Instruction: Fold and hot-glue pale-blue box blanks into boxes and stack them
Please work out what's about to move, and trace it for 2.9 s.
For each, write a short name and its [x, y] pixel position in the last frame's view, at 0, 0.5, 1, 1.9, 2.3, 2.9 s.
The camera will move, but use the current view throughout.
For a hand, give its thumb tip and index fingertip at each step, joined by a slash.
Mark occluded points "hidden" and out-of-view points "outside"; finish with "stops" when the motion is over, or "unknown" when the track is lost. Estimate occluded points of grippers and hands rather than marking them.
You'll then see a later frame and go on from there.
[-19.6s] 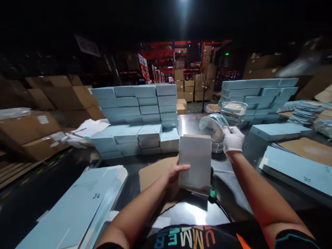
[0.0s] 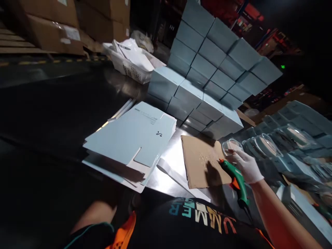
white sticker roll with trailing strip: hidden [166, 213] [193, 214] [197, 176] [194, 169] [200, 172]
right hand: [230, 152]/[227, 152] [175, 216]/[168, 196] [198, 211]/[198, 212] [195, 185]/[193, 186] [192, 174]/[188, 172] [214, 163]/[211, 167]

